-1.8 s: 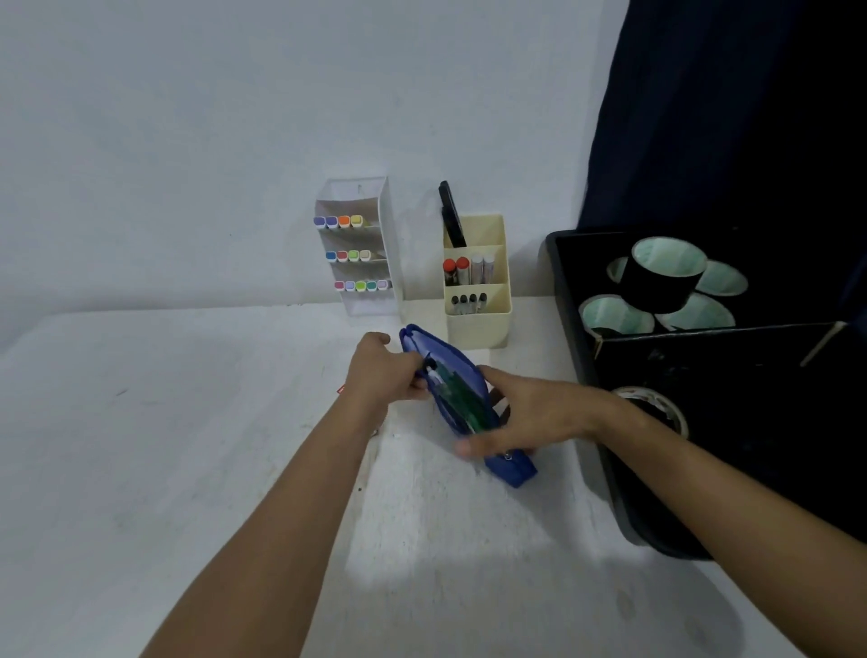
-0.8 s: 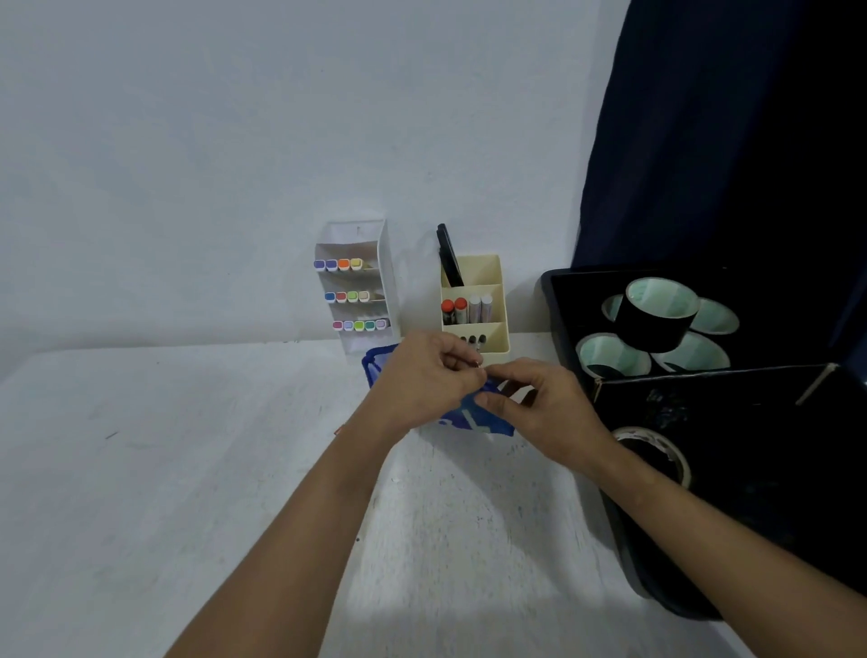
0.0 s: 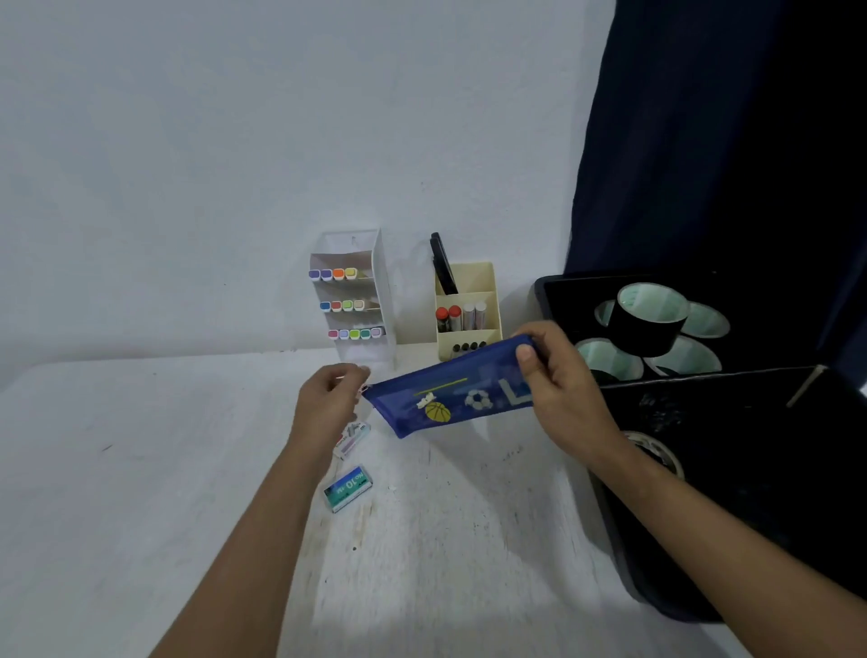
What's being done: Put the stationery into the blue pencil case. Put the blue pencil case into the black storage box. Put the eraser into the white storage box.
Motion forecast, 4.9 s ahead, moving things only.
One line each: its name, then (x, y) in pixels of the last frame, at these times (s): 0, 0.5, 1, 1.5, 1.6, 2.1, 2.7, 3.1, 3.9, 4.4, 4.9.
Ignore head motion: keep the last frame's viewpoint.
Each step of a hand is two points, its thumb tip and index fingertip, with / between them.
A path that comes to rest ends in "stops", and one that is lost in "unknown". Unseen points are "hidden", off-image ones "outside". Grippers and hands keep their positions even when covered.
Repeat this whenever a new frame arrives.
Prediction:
blue pencil case: (454, 387) (521, 401) (695, 415) (756, 503) (757, 505) (736, 507) (726, 500) (711, 520) (738, 487) stops
white and red eraser: (351, 440) (351, 440) (351, 440) (351, 440) (351, 440) (351, 440) (351, 440) (351, 440) (350, 435) (328, 449) (330, 437)
blue-green eraser: (347, 488) (347, 488) (347, 488) (347, 488) (347, 488) (347, 488) (347, 488) (347, 488) (340, 487) (374, 441) (367, 430)
left hand: (367, 367)/(362, 368) (458, 372)/(458, 383) (648, 430)/(637, 435) (685, 513)/(675, 501) (681, 513)/(671, 499) (677, 521)/(688, 498) (664, 519)/(668, 498) (664, 438)/(666, 435) (336, 465)/(363, 413) (344, 474)/(320, 409) (343, 448)/(319, 426)
right hand: (519, 345)/(509, 344) (574, 364)/(576, 370) (751, 374)/(743, 363) (785, 489)/(818, 501) (803, 498)/(840, 507) (726, 494)/(745, 443) (719, 507)/(726, 443) (689, 465)/(684, 416) (320, 509)/(348, 471) (373, 465)/(366, 405) (366, 441)/(375, 418)

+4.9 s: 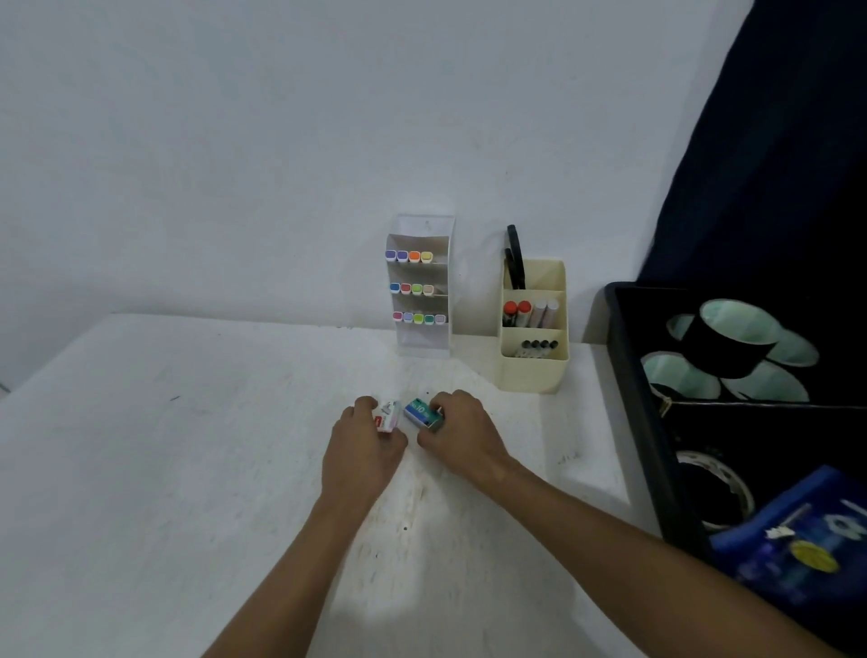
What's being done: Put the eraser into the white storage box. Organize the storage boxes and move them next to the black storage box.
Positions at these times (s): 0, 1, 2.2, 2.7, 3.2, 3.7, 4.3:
white and red eraser: (385, 417) (418, 336) (415, 333) hidden hidden hidden hidden
blue-green eraser: (423, 414) (432, 337) (432, 333) (452, 335) stops
white tiered storage box with colored markers: (421, 284) (421, 284) (421, 284) (418, 280) (420, 280) (438, 279) (442, 278)
cream storage box with pens: (532, 324) (532, 324) (532, 324) (533, 326) (531, 325) (506, 323) (505, 321)
left hand: (397, 429)/(376, 404) (415, 338)/(415, 335) (407, 341)/(402, 344) (455, 301)/(381, 263) (459, 297)/(405, 268) (478, 299)/(426, 274) (480, 290)/(429, 272)
right hand: (421, 425)/(430, 404) (441, 344)/(432, 343) (433, 349)/(430, 353) (564, 281)/(570, 270) (560, 312)/(543, 315) (535, 307)/(523, 305) (528, 305)/(517, 307)

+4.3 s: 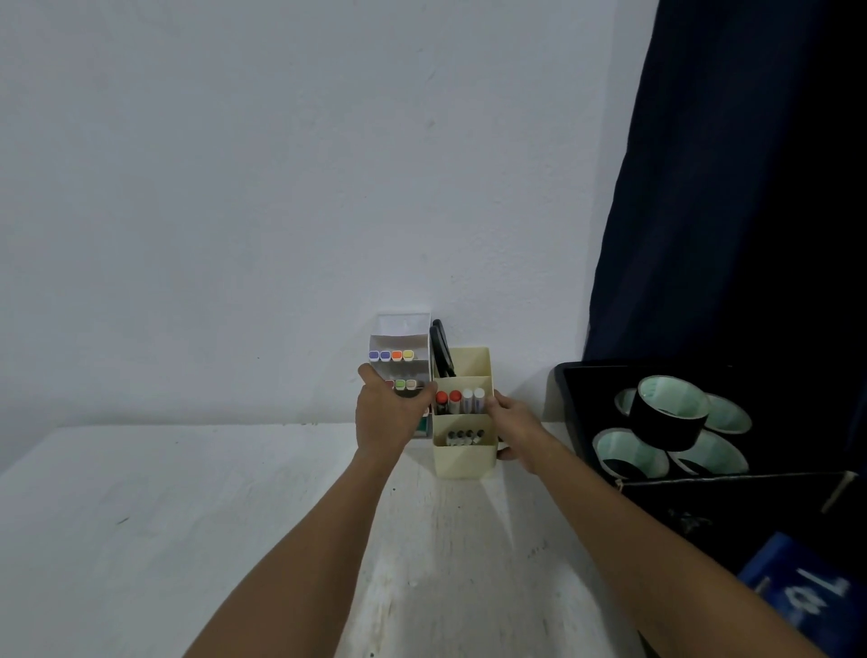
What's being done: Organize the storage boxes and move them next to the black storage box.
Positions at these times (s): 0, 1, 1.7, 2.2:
large black storage box: (732, 502) (682, 502) (625, 493) (602, 488)
left hand: (436, 385)/(387, 370) (672, 536)/(620, 474) (567, 546)/(540, 516) (536, 548)/(519, 524)
right hand: (484, 394)/(474, 395) (856, 525)/(843, 500) (807, 566)/(831, 550) (769, 564)/(796, 535)

